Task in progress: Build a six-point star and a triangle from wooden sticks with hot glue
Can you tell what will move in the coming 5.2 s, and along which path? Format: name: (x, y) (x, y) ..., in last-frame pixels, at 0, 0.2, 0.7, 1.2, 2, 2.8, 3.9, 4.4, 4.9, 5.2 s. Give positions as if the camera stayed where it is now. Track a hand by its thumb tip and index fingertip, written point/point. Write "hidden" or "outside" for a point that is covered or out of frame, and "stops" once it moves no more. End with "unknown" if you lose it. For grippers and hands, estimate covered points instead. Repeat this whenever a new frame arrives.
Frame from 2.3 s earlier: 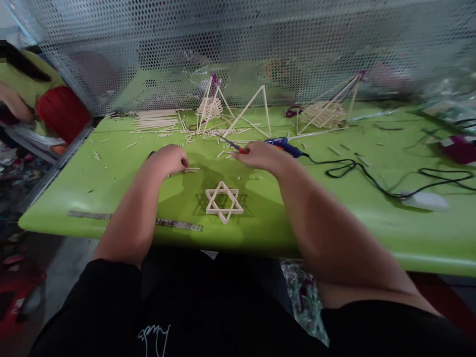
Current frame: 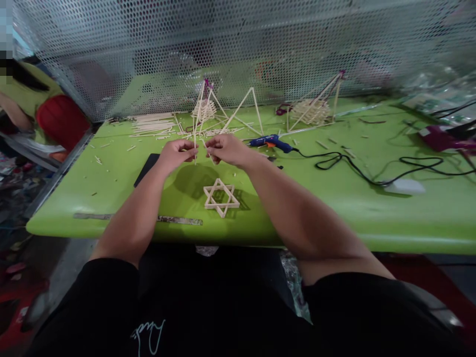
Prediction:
red-handled cutting shears: hidden (263, 163) (263, 163) (263, 163) hidden (250, 160) (252, 148) (245, 138) (241, 154) (242, 155)
small bunch of short wooden sticks: (198, 149) (200, 152) (199, 155) (204, 155) (207, 158) (205, 154) (202, 153) (200, 151) (202, 159) (202, 160)
left hand: (203, 150)/(195, 148) (205, 154)/(197, 153) (206, 157)/(197, 156) (210, 161)/(200, 158) (214, 157)/(208, 155) (211, 155)/(205, 153) (210, 154)/(200, 153) (208, 151)/(197, 151) (208, 162)/(199, 158) (209, 163)/(200, 159)
right hand: (202, 153)/(205, 151) (195, 155)/(203, 154) (200, 162)/(203, 162) (202, 159)/(205, 154) (200, 149)/(209, 151) (252, 158)/(257, 159) (248, 154)/(257, 159) (234, 141)/(242, 152) (232, 166)/(244, 165) (233, 169)/(244, 163)

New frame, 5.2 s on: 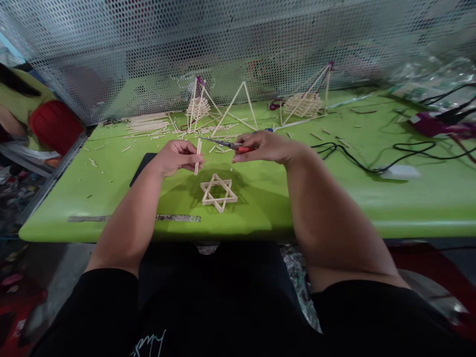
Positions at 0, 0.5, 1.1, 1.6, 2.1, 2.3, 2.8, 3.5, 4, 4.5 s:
red-handled cutting shears: (236, 147) (235, 148) (233, 149) (234, 150) (223, 149) (222, 150) (229, 144) (237, 145) (242, 142) (237, 145)
small bunch of short wooden sticks: (198, 157) (198, 160) (197, 159) (197, 159) (194, 157) (192, 156) (182, 152) (187, 146) (173, 143) (178, 156)
left hand: (205, 159)/(195, 155) (205, 163)/(196, 157) (203, 161)/(195, 157) (204, 163)/(195, 158) (202, 157)/(193, 155) (202, 157)/(192, 154) (192, 153)/(184, 149) (193, 148)/(186, 146) (179, 142)/(174, 142) (184, 153)/(180, 153)

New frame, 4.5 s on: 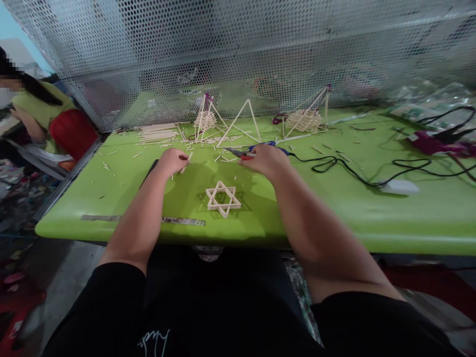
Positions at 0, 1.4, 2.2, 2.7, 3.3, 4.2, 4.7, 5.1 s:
red-handled cutting shears: (242, 155) (241, 160) (243, 163) (244, 163) (236, 143) (229, 149) (227, 151) (228, 153)
long wooden stick: hidden hidden hidden hidden (186, 123) (202, 140) (205, 143) (206, 147)
left hand: (191, 160)/(188, 160) (165, 137)/(161, 132) (167, 136)/(164, 132) unknown
right hand: (237, 162)/(250, 160) (237, 166)/(248, 161) (239, 170)/(249, 166) (239, 170)/(249, 166) (228, 153)/(237, 154) (222, 160)/(228, 165) (223, 161)/(230, 160) (221, 163)/(233, 169)

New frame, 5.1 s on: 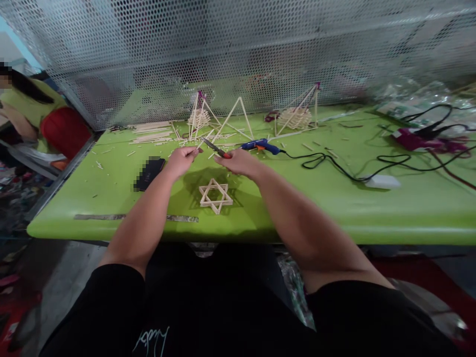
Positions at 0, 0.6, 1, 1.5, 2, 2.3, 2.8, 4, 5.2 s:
red-handled cutting shears: (220, 152) (222, 155) (229, 149) (231, 150) (227, 153) (226, 154) (223, 153) (234, 150) (225, 152)
long wooden stick: (199, 146) (200, 148) (188, 143) (182, 143) (200, 146) (201, 151) (202, 151) (206, 153) (204, 157)
left hand: (199, 151)/(201, 152) (204, 152)/(200, 151) (194, 142)/(195, 149) (182, 131)/(188, 140) (202, 153)/(203, 151) (204, 156)/(206, 154) (203, 155)/(205, 156) (207, 161)/(211, 161) (209, 160)/(209, 159)
right hand: (214, 161)/(225, 167) (215, 161)/(225, 166) (217, 156)/(231, 162) (219, 155)/(230, 165) (215, 159)/(230, 166) (214, 160)/(230, 168) (211, 162)/(228, 167) (221, 157)/(238, 159) (217, 158)/(230, 153)

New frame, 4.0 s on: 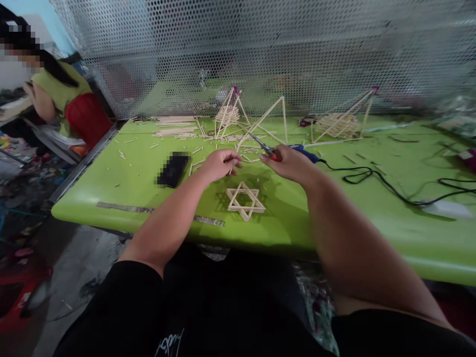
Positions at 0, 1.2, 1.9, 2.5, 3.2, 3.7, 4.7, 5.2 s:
red-handled cutting shears: (269, 151) (258, 152) (262, 155) stops
left hand: (236, 160)/(241, 161) (239, 159)/(239, 158) (204, 160)/(206, 160) (188, 167)/(173, 158) (181, 175)/(170, 170) (202, 162)/(200, 155) (180, 176)/(166, 171) (198, 163)/(192, 149)
right hand: (252, 158)/(270, 161) (249, 158)/(262, 154) (250, 162)/(267, 161) (252, 164)/(269, 162) stops

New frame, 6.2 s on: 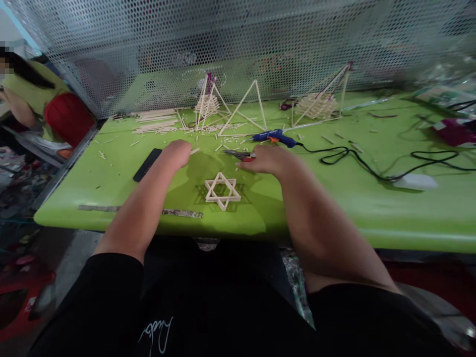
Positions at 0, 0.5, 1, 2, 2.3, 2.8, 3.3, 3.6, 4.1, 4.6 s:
small bunch of short wooden sticks: (193, 151) (194, 148) (186, 138) (185, 143) (193, 146) (195, 148) (203, 156) stops
left hand: (194, 160)/(190, 154) (190, 155)/(191, 155) (195, 142)/(194, 142) (198, 139)/(193, 135) (204, 141)/(198, 141) (208, 144)/(201, 145) (214, 154)/(209, 153) stops
right hand: (234, 167)/(250, 161) (232, 151)/(242, 151) (208, 167)/(201, 167) (198, 150)/(203, 146) (197, 150)/(201, 144) (197, 149)/(206, 143) (198, 149)/(207, 147) (199, 151)/(207, 146) (199, 144)/(209, 146) (197, 143)/(209, 146)

